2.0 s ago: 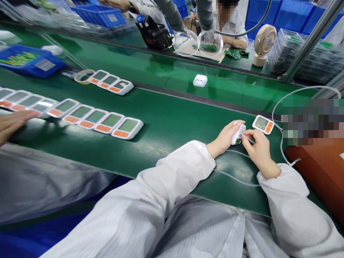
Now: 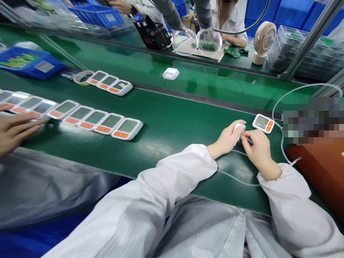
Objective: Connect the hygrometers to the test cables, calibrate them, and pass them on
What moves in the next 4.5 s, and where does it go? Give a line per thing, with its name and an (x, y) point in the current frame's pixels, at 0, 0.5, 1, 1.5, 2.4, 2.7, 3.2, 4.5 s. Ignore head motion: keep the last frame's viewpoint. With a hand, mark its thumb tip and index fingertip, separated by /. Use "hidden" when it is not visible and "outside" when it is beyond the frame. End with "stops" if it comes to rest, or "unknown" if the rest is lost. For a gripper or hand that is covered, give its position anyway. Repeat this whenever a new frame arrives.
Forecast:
white and orange hygrometer: (238, 133) (237, 132) (239, 130) (243, 127) stops
translucent test cable: (249, 140) (256, 140) (263, 140) hidden hidden hidden hidden hidden
left hand: (243, 125)/(246, 124) (242, 125)/(242, 118) (243, 124)/(239, 114) (246, 136)/(243, 117) (246, 136)/(244, 118) (246, 136)/(244, 118) (246, 136)/(243, 119) (244, 132)/(244, 119)
right hand: (243, 136)/(242, 139) (243, 134)/(243, 133) (239, 138)/(242, 124) (247, 132)/(249, 120) stops

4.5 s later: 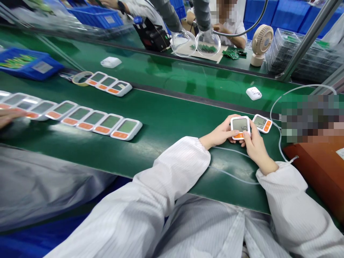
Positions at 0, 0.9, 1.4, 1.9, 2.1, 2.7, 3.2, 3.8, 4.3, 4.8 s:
white and orange hygrometer: (240, 128) (237, 121) (238, 126) stops
white and orange hygrometer: (126, 129) (126, 129) (126, 129) (126, 129) (126, 129) (126, 129) (126, 127) (227, 123) (237, 137) (236, 137)
translucent test cable: hidden hidden hidden (252, 121) (252, 122) (261, 145) (261, 145) hidden hidden hidden
translucent test cable: (234, 150) (234, 150) (234, 150) (234, 150) (234, 150) (227, 152) (323, 143) (259, 141) (245, 132) (243, 135)
left hand: (242, 132)/(242, 119) (235, 127)/(231, 116) (237, 134)/(238, 114) (237, 129)/(236, 114) (236, 128)/(236, 116) (215, 115)/(215, 111) (152, 123)/(135, 116) (224, 117)/(227, 108) (239, 128)/(246, 124) (239, 129)/(247, 125)
right hand: (243, 131)/(245, 120) (239, 136)/(239, 131) (239, 137)/(237, 129) (242, 136)/(241, 130) (244, 135)/(245, 129) (229, 151)/(231, 153) (285, 128)/(287, 113) (248, 134)/(246, 136) (249, 134)/(246, 135) (244, 137)/(242, 137)

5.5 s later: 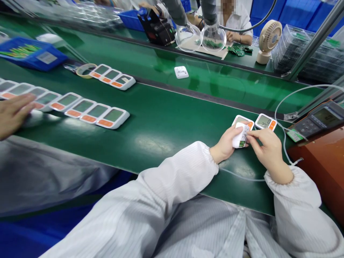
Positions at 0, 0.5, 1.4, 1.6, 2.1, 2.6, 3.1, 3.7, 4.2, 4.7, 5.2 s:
white and orange hygrometer: (240, 135) (240, 136) (241, 137) (241, 138) (241, 136) (240, 137) (239, 136) (241, 137) (240, 131) (251, 130) (250, 131)
left hand: (243, 127)/(250, 123) (244, 127)/(250, 124) (246, 130)/(252, 126) (245, 130)/(252, 126) (247, 130)/(251, 124) (245, 127)/(251, 124) (246, 127)/(251, 125) (248, 129)/(250, 125) (246, 124)/(243, 120) (252, 136)/(249, 117) (253, 140)/(251, 116)
right hand: (248, 136)/(245, 136) (248, 136)/(246, 137) (246, 137)/(246, 140) (246, 137)/(245, 141) (247, 136)/(246, 139) (247, 137)/(246, 141) (246, 138)/(245, 141) (246, 139)/(245, 142) (246, 138)/(250, 129) (252, 133)/(258, 119) (252, 133)/(258, 118)

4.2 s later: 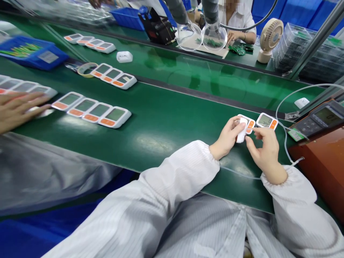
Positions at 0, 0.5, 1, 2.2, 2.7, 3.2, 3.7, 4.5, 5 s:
white and orange hygrometer: (242, 130) (252, 129) (252, 130) (252, 130) (252, 130) (252, 130) (250, 131) (271, 124) (257, 144)
translucent test cable: hidden hidden hidden hidden hidden hidden hidden (261, 137) (271, 139)
left hand: (247, 124)/(244, 119) (254, 135)/(251, 116) (254, 139)/(252, 116) (255, 139)/(252, 116) (255, 139)/(251, 117) (255, 139)/(252, 116) (254, 139)/(250, 119) (245, 130)/(247, 119) (242, 126)/(245, 124)
right hand: (247, 137)/(251, 128) (254, 133)/(259, 118) (253, 132)/(259, 117) (253, 131)/(259, 118) (253, 132)/(259, 118) (253, 132)/(259, 118) (250, 133)/(257, 119) (268, 125)/(272, 120) (259, 134)/(264, 133)

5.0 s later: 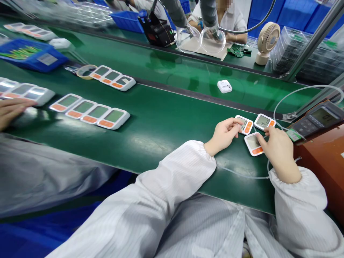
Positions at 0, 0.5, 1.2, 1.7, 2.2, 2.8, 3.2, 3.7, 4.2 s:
white and orange hygrometer: (113, 119) (113, 119) (113, 119) (164, 117) (225, 122) (232, 139) stops
translucent test cable: (269, 139) (278, 141) stops
translucent test cable: (242, 176) (222, 172) (260, 137) (251, 171) (248, 168) (244, 166) stops
left hand: (240, 127)/(243, 125) (226, 114)/(228, 113) (152, 113)/(147, 107) (178, 121)/(168, 109) (222, 118)/(217, 104) (237, 132)/(247, 126) stops
right hand: (257, 135)/(262, 134) (219, 174)/(223, 171) (252, 139)/(253, 129) (265, 135)/(256, 128) (248, 138)/(241, 134) (244, 141)/(242, 144) stops

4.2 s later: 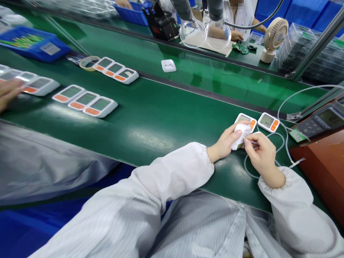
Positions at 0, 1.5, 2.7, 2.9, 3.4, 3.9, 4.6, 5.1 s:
white and orange hygrometer: (241, 136) (240, 135) (244, 128) (248, 130) stops
left hand: (243, 131)/(252, 125) (244, 132)/(252, 124) (247, 129)/(244, 115) (250, 141)/(247, 113) (250, 142)/(249, 115) stops
right hand: (246, 140)/(245, 143) (245, 140)/(244, 144) (249, 137)/(255, 121) (255, 134)/(254, 121) (253, 134)/(254, 120) stops

